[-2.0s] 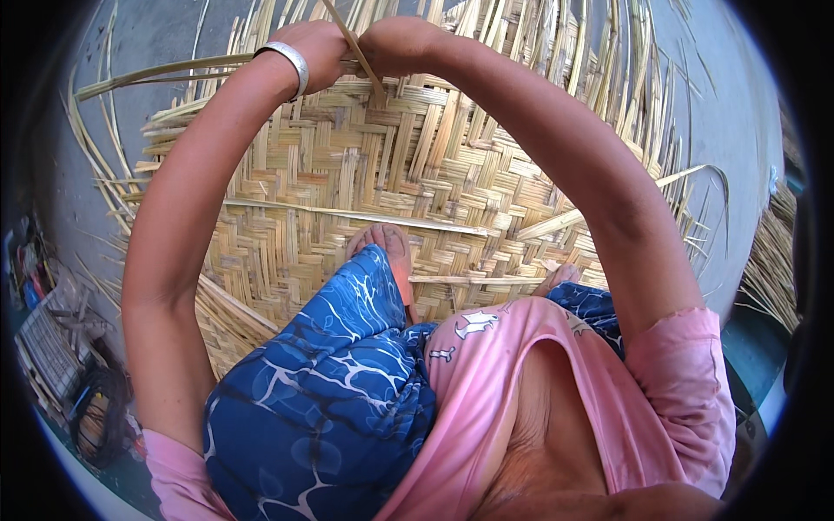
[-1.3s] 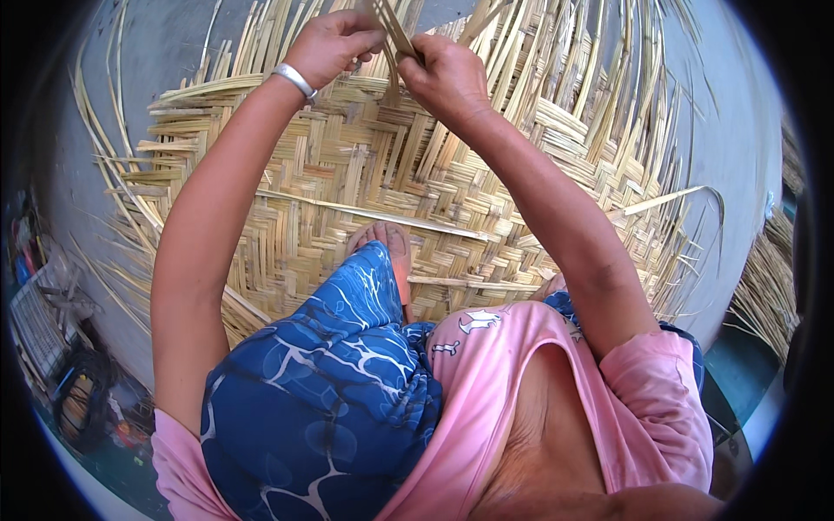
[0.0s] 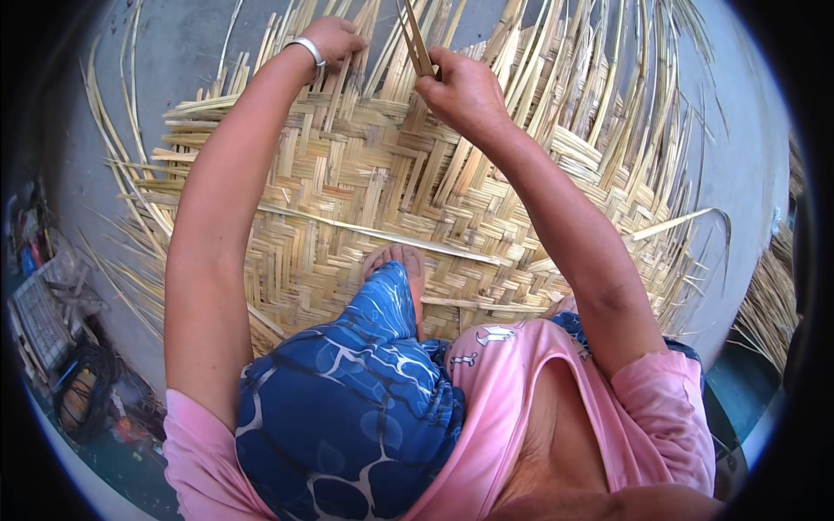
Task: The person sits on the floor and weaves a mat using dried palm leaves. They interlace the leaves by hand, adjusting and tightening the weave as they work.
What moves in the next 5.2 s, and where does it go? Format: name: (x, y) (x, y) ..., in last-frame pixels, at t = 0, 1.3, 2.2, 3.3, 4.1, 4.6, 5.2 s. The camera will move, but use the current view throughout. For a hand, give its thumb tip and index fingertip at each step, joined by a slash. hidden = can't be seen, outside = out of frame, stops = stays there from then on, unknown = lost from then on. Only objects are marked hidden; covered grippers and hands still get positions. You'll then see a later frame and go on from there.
bunch of dried palm strips: (416, 39) (438, 12) (294, 71) hidden hidden hidden hidden
bunch of dried palm strips: hidden hidden hidden (252, 84) (301, 32) (329, 23) (354, 17)
left hand: (369, 43)/(358, 47) (398, 40)/(391, 32) (305, 78)/(303, 73) (209, 78)/(220, 90) (308, 44)/(316, 37) (334, 52)/(325, 54) (335, 57)/(331, 55)
right hand: (428, 81)/(428, 77) (428, 84)/(434, 79) (411, 97)/(417, 80) (331, 90)/(333, 86) (331, 75)/(331, 72) (330, 73)/(338, 69) (337, 70)/(346, 71)

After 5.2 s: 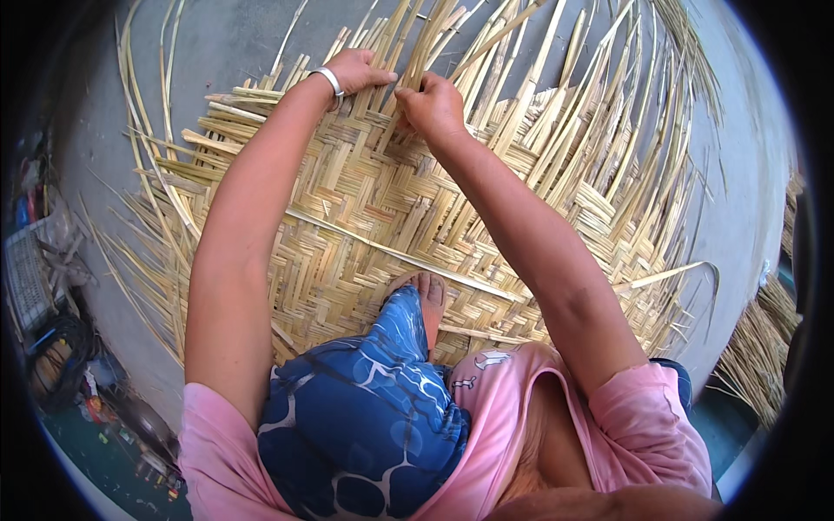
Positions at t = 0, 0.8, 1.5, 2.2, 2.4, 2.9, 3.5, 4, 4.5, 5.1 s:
flat pale palm leaf strip: (397, 254) (397, 254) (397, 254) (411, 260) (416, 254) (424, 213) (437, 146) (542, 116) (534, 121) (518, 112)
bunch of dried palm strips: (424, 46) (328, 69) hidden hidden hidden hidden hidden hidden hidden hidden
left hand: (394, 79)/(388, 76) (331, 83)/(325, 74) (357, 86)/(327, 80) (369, 161)/(370, 148) (391, 256)/(394, 242) (418, 217)/(421, 214) (445, 148)/(448, 137) (462, 141)/(478, 133) (468, 133)/(462, 132) (471, 97)/(462, 96)
right hand: (397, 93)/(404, 95) (408, 114)/(405, 87) (406, 131)/(406, 120) (485, 299)/(482, 289) (477, 294)/(477, 287) (508, 258)/(506, 251) (511, 237)/(508, 234) (491, 171)/(492, 161) (485, 172)/(486, 164) (475, 154)/(475, 146)

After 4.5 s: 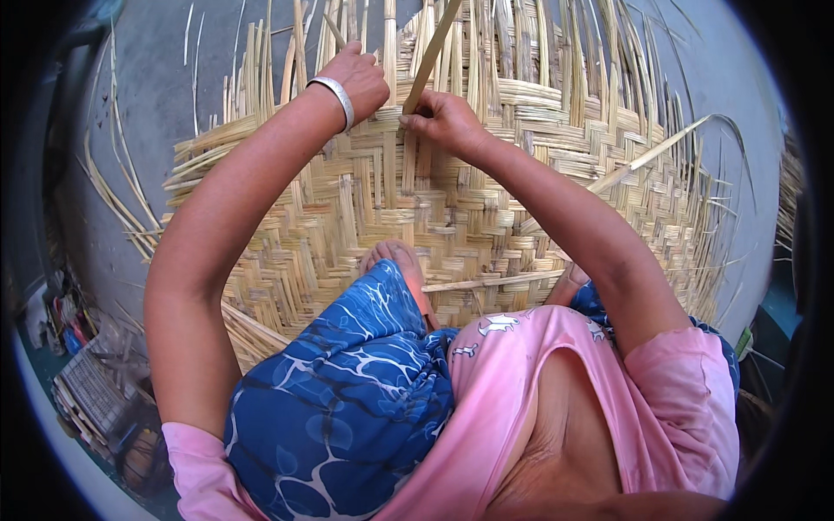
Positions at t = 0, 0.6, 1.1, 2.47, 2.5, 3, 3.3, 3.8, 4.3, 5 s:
flat pale palm leaf strip: (437, 46) (416, 46) (432, 50) (351, 50) (348, 49) (364, 62) (361, 63) (363, 64) (368, 73) hidden
left hand: (367, 94)/(362, 97) (355, 61)/(350, 64) (345, 66)/(332, 62) (366, 117)/(350, 117) (365, 116)/(349, 118) (373, 175)/(368, 187) (377, 170)/(370, 178) (380, 162)/(353, 171) (377, 157)/(350, 167) (425, 234)/(422, 220)
right hand: (404, 120)/(404, 112) (385, 109)/(384, 101) (386, 106)/(384, 101) (361, 90)/(371, 90) (360, 89)/(370, 89) (363, 77)/(370, 83) (364, 84)/(369, 88) (369, 93)/(370, 94) (374, 92)/(377, 79) (605, 284)/(604, 265)

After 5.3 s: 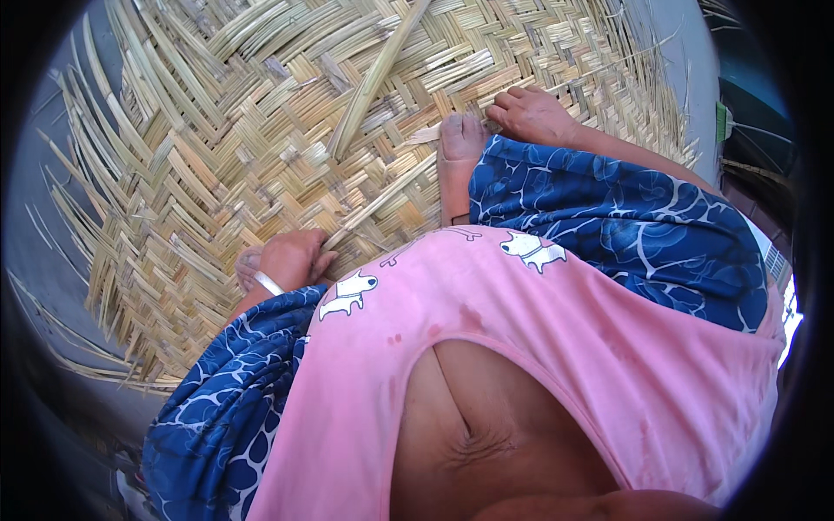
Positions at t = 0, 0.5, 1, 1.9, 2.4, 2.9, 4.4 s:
thin tapering palm leaf strip: (410, 177) (447, 121) (311, 39) (271, 17) (296, 13) outside outside
long wide palm leaf with curled tip: (407, 26) (407, 26) (407, 26) (407, 26) (407, 26) (407, 26) outside
left hand: (333, 258)/(322, 246) (295, 216)/(293, 221) (136, 216)/(138, 219) (106, 189)/(108, 191) (119, 206)/(118, 211) (128, 139)/(131, 153) (317, 23)/(311, 24)
right hand: (503, 133)/(498, 118) (504, 110)/(505, 104) (444, 8)/(443, 1) outside outside (475, 21)/(466, 11) (632, 57)/(626, 55)

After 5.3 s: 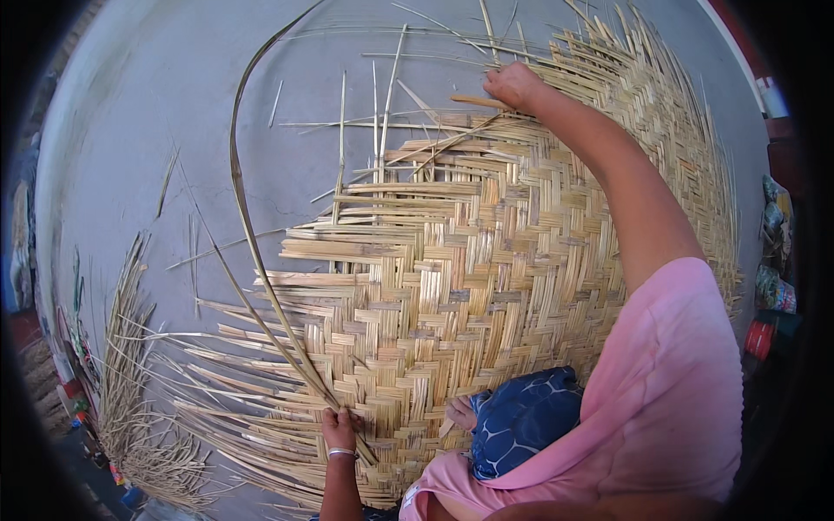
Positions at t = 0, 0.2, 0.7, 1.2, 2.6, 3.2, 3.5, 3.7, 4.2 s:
thin tapering palm leaf strip: (237, 289) (239, 287) (239, 286) (249, 297) (253, 285) (254, 294) (258, 278) (311, 340) (337, 387)
long wide palm leaf with curled tip: (240, 195) (241, 183) (242, 189) (242, 195) (256, 240) (251, 223) (263, 237) (268, 279) (303, 363)
narrow pale palm leaf strip: (487, 23) (517, 17) (527, 47) (508, 44) (507, 9) (454, 146) (426, 248) (343, 289) (361, 381)
left hand: (344, 407)/(340, 414) (345, 405)/(340, 411) (342, 407)/(342, 412) (344, 405)/(343, 410) (347, 399)/(347, 406) (343, 401)/(341, 408) (347, 400)/(349, 409) (380, 426)/(383, 432) (396, 463)/(401, 458)
right hand: (495, 88)/(498, 88) (504, 86)/(508, 88) (512, 96)/(504, 93) (513, 106)/(509, 102) (511, 110)/(510, 111) (393, 269)/(392, 269) (397, 446)/(398, 441) (411, 468)/(409, 465) (417, 493)/(410, 494)

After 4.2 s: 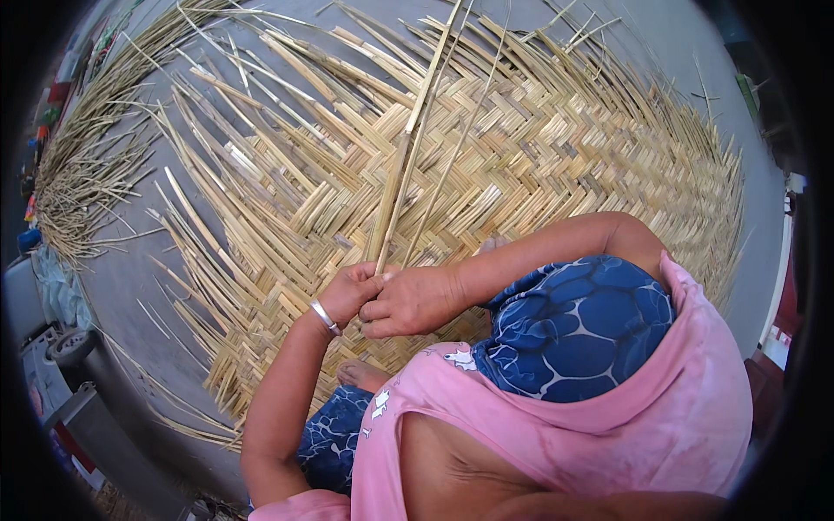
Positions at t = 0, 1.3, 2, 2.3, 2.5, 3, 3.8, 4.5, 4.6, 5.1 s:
thin tapering palm leaf strip: (417, 137) (294, 238) (190, 341) (189, 350) (200, 341) (216, 326) (244, 295) (272, 209) (280, 201) (281, 209)
long wide palm leaf with curled tip: (430, 78) (381, 140) stops
narrow pale palm leaf strip: (463, 137) (298, 243) (198, 346) (207, 358) (202, 343) (219, 329) (248, 300) (272, 213) (281, 205) (282, 214)
left hand: (388, 277)/(396, 276) (251, 337)/(250, 333) (173, 361)/(182, 343) (199, 359)/(203, 347) (206, 349)/(215, 335) (222, 323)/(237, 318) (212, 297)/(219, 302) (232, 259)/(228, 263) (221, 253)/(212, 253) (225, 245)/(228, 254)
right hand: (392, 329)/(384, 325) (319, 220)/(327, 201) (212, 341)/(229, 328) (236, 333)/(253, 333) (243, 328)/(261, 330) (250, 330)/(270, 329) (280, 289)/(297, 296) (298, 220)/(306, 223) (303, 214)/(309, 218) (293, 223)/(299, 225)

